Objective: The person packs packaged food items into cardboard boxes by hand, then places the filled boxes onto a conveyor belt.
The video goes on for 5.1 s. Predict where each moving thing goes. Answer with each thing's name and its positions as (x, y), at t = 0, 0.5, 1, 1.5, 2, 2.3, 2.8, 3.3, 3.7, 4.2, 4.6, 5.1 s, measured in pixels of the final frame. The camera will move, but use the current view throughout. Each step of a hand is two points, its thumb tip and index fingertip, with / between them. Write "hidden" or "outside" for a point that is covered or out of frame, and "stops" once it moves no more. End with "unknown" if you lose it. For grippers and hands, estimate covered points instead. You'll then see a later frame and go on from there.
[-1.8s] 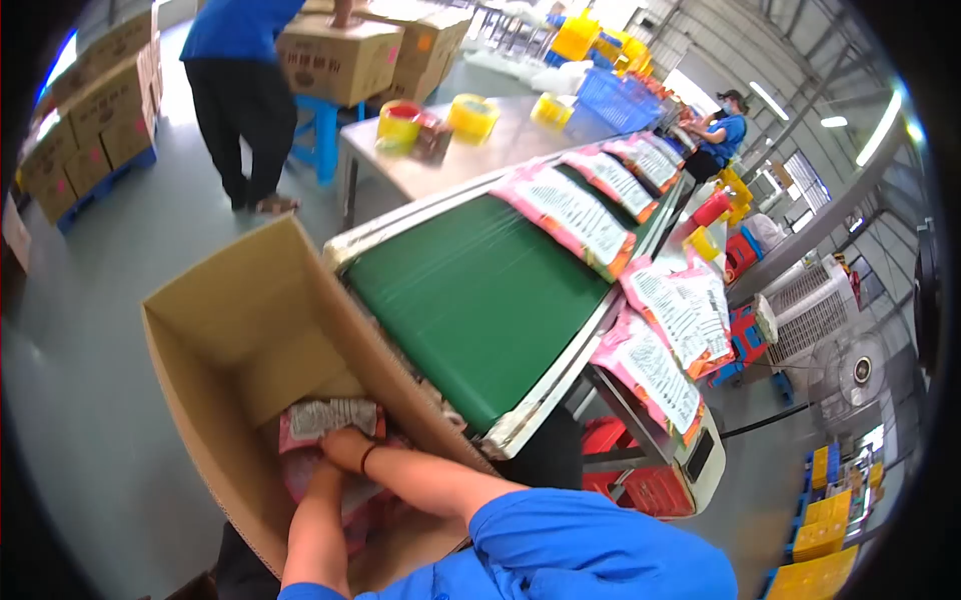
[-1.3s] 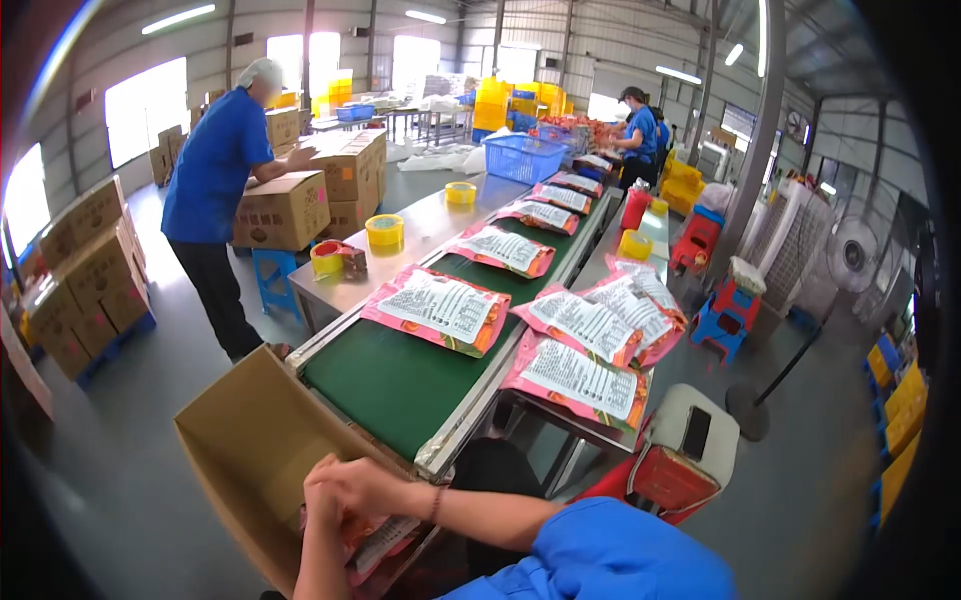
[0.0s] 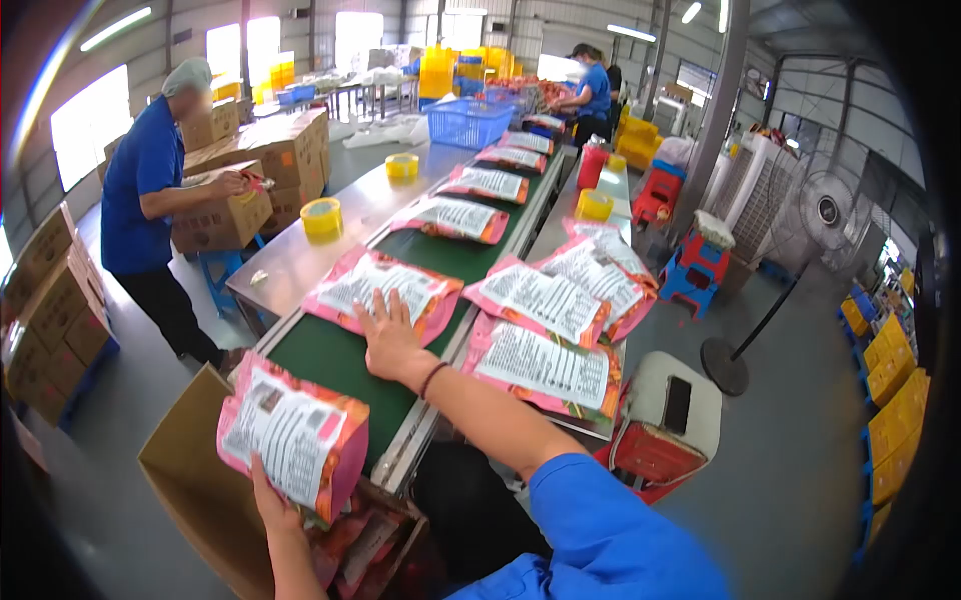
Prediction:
pink noodle packet: (293, 435) (227, 460) (224, 502) (258, 519) hidden hidden hidden hidden hidden hidden hidden hidden
pink noodle packet: (383, 297) (389, 307) (168, 460) (279, 485) (265, 492) (265, 492) (265, 492) (265, 492) (265, 492) (265, 492) hidden hidden
pink noodle packet: (451, 219) (451, 219) (451, 219) (451, 219) (451, 219) (316, 377) (286, 441) (207, 475) (259, 456) (283, 482) (290, 491) hidden
pink noodle packet: (483, 184) (483, 184) (483, 184) (483, 184) (483, 184) (483, 184) (377, 305) (388, 268) (264, 384) (237, 445) (286, 466) hidden
left hand: (256, 452)/(271, 436) (223, 475)/(213, 462) (252, 469)/(247, 468) (289, 491)/(277, 494) (246, 451)/(260, 453) (255, 427)/(274, 423) (264, 456)/(277, 444) (193, 472)/(181, 463) (238, 474)/(232, 459) (262, 489)/(263, 487) (268, 500)/(269, 495) (237, 426)/(247, 418)
right hand: (371, 349)/(361, 303) (351, 315)/(346, 306) (198, 454)/(194, 447) (282, 498)/(277, 491) (209, 416)/(197, 364) (333, 423)/(325, 366) (342, 372)/(342, 301) (309, 339)/(302, 325) (174, 442)/(170, 438) (209, 437)/(203, 441) (266, 459)/(265, 453) (185, 433)/(164, 396)

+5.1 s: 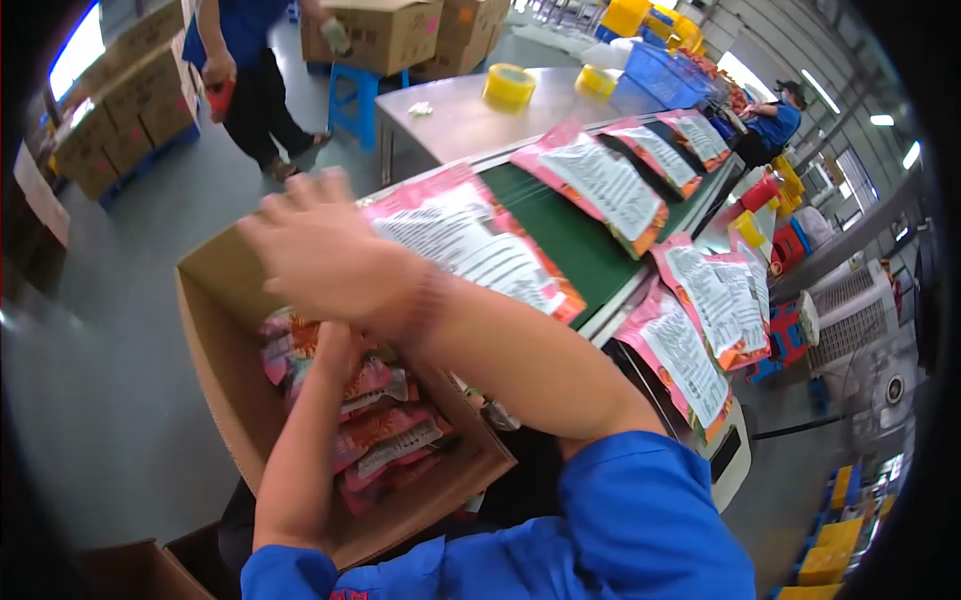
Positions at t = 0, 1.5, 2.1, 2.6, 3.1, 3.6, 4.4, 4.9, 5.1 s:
pink noodle packet: (473, 247) (412, 470) (409, 478) stops
pink noodle packet: (593, 187) (379, 436) (397, 439) stops
pink noodle packet: (653, 156) (653, 156) (614, 230) (547, 259) (460, 299) (295, 341) (413, 441) hidden hidden
pink noodle packet: (695, 136) (695, 136) (695, 136) (695, 136) (616, 185) (527, 182) hidden hidden hidden
pink noodle packet: hidden hidden (751, 182) (751, 182) (751, 182) (751, 182) (751, 182) (751, 182) (666, 243)
left hand: (347, 285)/(355, 274) (409, 473)/(408, 459) (451, 450)/(451, 437) (439, 281)/(440, 278) (383, 312)/(388, 303) (296, 337)/(279, 324) (396, 380)/(403, 374) (556, 226)/(541, 241) (563, 210)/(546, 226)
right hand: (282, 284)/(267, 220) (380, 444)/(364, 436) (528, 263)/(546, 214) (521, 351)/(553, 283) (576, 205)/(617, 163) (543, 176)/(535, 148) (425, 375)/(412, 325) (686, 300)/(706, 270) (688, 293)/(698, 264)

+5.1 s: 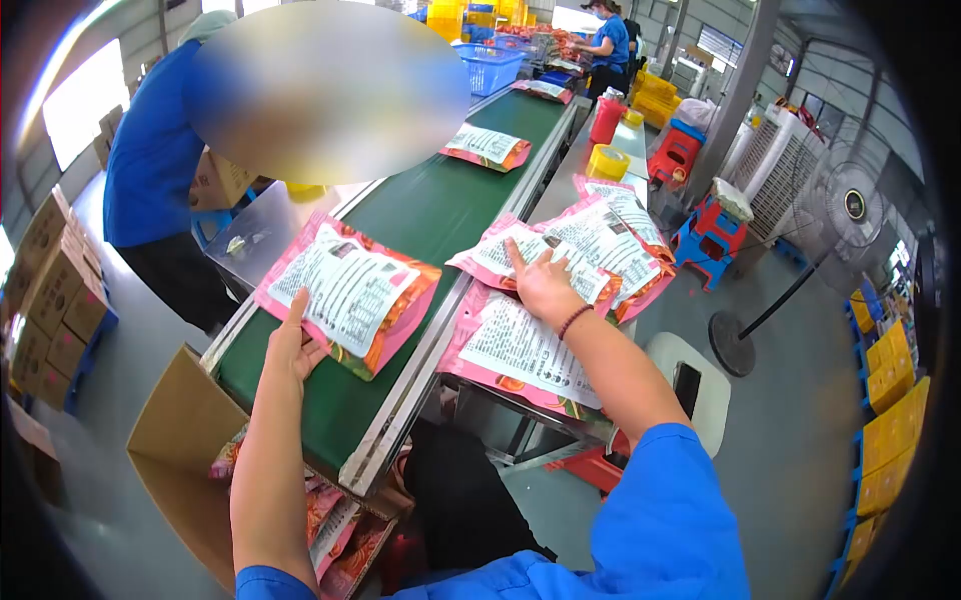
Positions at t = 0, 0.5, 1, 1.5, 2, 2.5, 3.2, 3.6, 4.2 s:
pink noodle packet: (348, 292) (224, 412) (208, 516) (210, 513) (211, 505) (190, 485) hidden hidden hidden
pink noodle packet: (485, 145) (485, 145) (485, 145) (485, 145) (485, 145) (485, 145) (209, 384) (174, 440) (219, 472)
pink noodle packet: (533, 262) (448, 227) (149, 441) (243, 456) (245, 452) (245, 452) hidden hidden hidden
pink noodle packet: (522, 352) (522, 352) (522, 352) (522, 352) (522, 352) (522, 352) (530, 310) (441, 250) (223, 424)
left hand: (308, 294)/(318, 309) (199, 382)/(203, 373) (257, 487)/(258, 481) (255, 496)/(258, 490) (259, 502)/(258, 479) (257, 484)/(258, 483) (184, 372)/(189, 371) (176, 444)/(178, 440) (239, 466)/(239, 458)
right hand: (514, 281)/(513, 244) (474, 200)/(460, 173) (136, 435)/(114, 434) (247, 473)/(232, 467) (291, 511)/(298, 508) (234, 490)/(232, 467) (555, 330)/(543, 287) (500, 265)/(504, 229) (217, 446)/(203, 427)

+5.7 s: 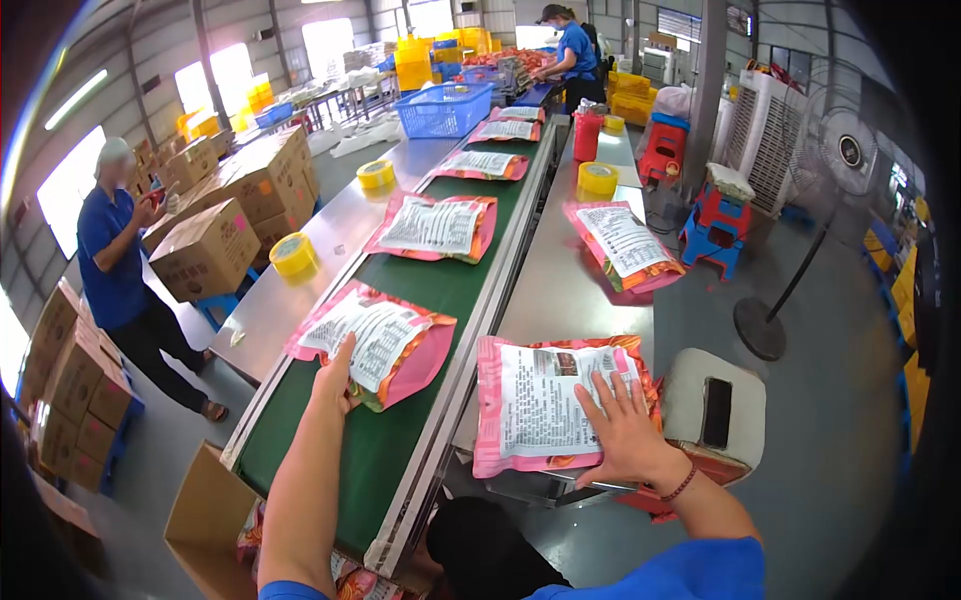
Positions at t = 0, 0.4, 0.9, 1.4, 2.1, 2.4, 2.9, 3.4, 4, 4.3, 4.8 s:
pink noodle packet: (559, 405) (539, 396) (333, 418) outside (353, 584) (357, 572) (365, 545) hidden hidden hidden hidden
pink noodle packet: (623, 244) (623, 244) (623, 244) (623, 244) (633, 207) (635, 209) (595, 224) (300, 513) hidden hidden hidden
pink noodle packet: (372, 342) (341, 394) outside outside outside outside (424, 583) stops
pink noodle packet: (432, 225) (432, 225) (432, 225) (432, 225) (322, 405) (320, 425) (239, 484) (370, 521) hidden hidden hidden
pink noodle packet: (480, 165) (480, 165) (480, 165) (480, 165) (480, 165) (480, 165) (480, 165) (480, 165) (355, 342) (297, 390) (283, 490)
pink noodle packet: (505, 130) (505, 130) (505, 130) (505, 130) (505, 130) (505, 130) (505, 130) (505, 130) (440, 185) (455, 192) (318, 152)
left hand: (353, 336)/(359, 346) (299, 424)/(294, 408) outside outside (317, 376)/(328, 383) (325, 370)/(329, 371) (239, 497)/(225, 482) (370, 569)/(369, 559) (308, 352)/(322, 383) (269, 381)/(261, 375) (301, 509)/(300, 500)
right hand: (582, 483)/(584, 390) (574, 447)/(560, 392) (403, 478)/(387, 457) outside (615, 231)/(635, 193) (630, 220)/(628, 202) (651, 247)/(639, 221) (352, 493)/(346, 493) (409, 216)/(405, 175) (424, 232)/(412, 185) (250, 203)/(254, 192)

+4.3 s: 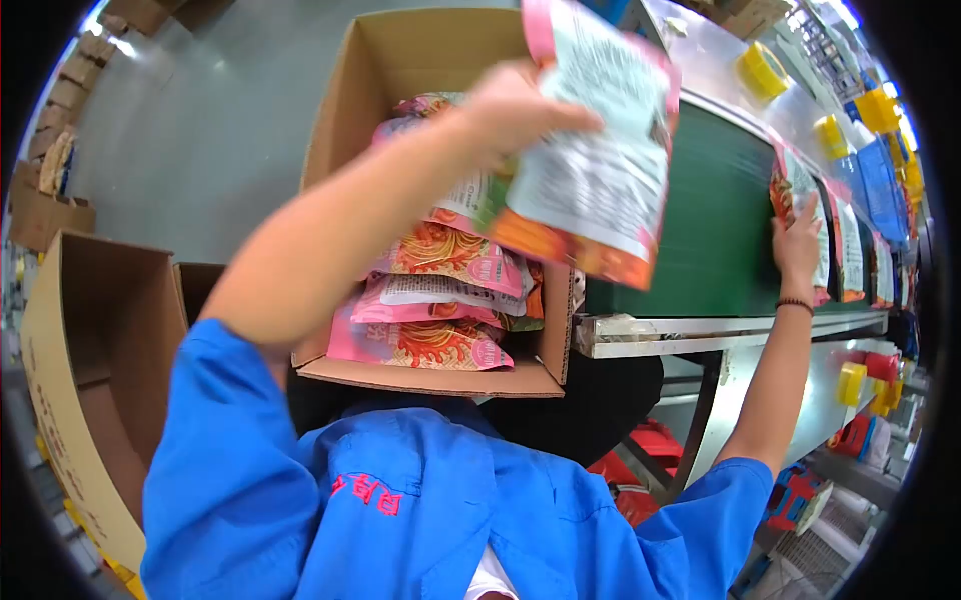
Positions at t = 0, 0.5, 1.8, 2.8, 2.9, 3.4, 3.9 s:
pink noodle packet: (589, 142) (445, 146) hidden hidden hidden (541, 185) (541, 185)
pink noodle packet: (799, 217) (812, 77) hidden hidden hidden hidden (558, 140)
pink noodle packet: (845, 240) (845, 240) (845, 240) (772, 236) (777, 232) (675, 12) (518, 96)
pink noodle packet: (880, 267) (880, 267) (880, 267) (880, 267) (880, 267) (880, 267) (842, 239)
left hand: (600, 121)/(589, 98) (429, 170)/(437, 163) (598, 195)/(592, 153) (771, 230)/(753, 204) (782, 233)/(768, 199) (651, 53)/(645, 9) (492, 111)/(520, 78)
right hand: (773, 217)/(812, 194) (795, 54)/(794, 45) (756, 466)/(784, 471) (778, 451)/(796, 445) (780, 451)/(799, 445) (826, 317)/(859, 294) (831, 240)/(857, 206)

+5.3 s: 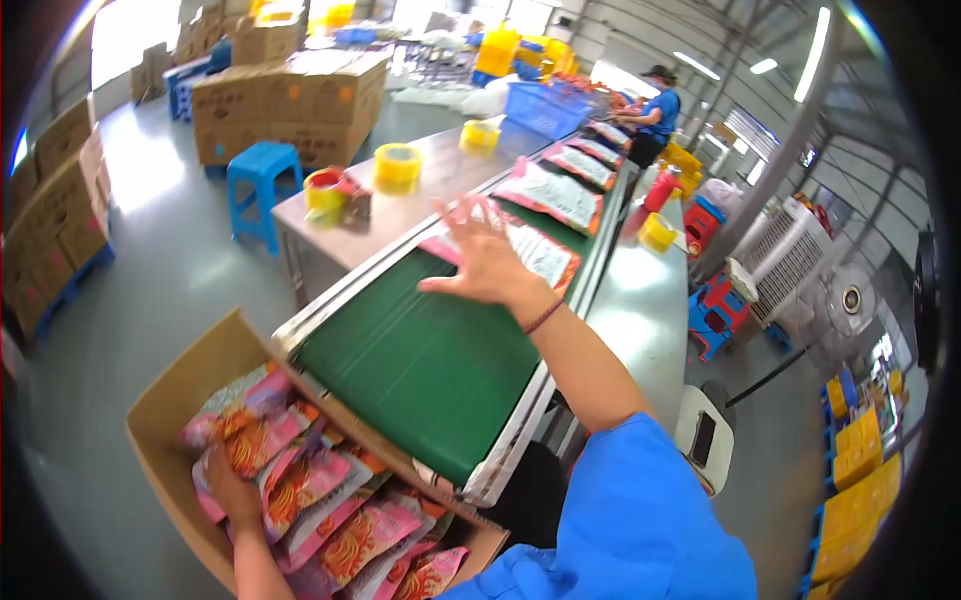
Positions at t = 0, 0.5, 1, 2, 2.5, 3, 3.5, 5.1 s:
pink noodle packet: (510, 247) (479, 275) (447, 554) (312, 497) (312, 497) (312, 497) (312, 497) hidden
pink noodle packet: (551, 193) (551, 193) (551, 193) (551, 193) (404, 308) (550, 219) (685, 302) (685, 302)
left hand: (238, 473)/(220, 443) (244, 462)/(225, 435) (226, 591)/(196, 586) (244, 594)/(208, 583) (277, 586)/(251, 574) (268, 588)/(249, 576) (244, 592)/(233, 575) unknown
right hand: (433, 296)/(447, 216) (483, 312)/(485, 257) outside (511, 526)/(493, 515) (456, 427)/(456, 349) (662, 285)/(673, 230) (610, 315)/(629, 272) unknown

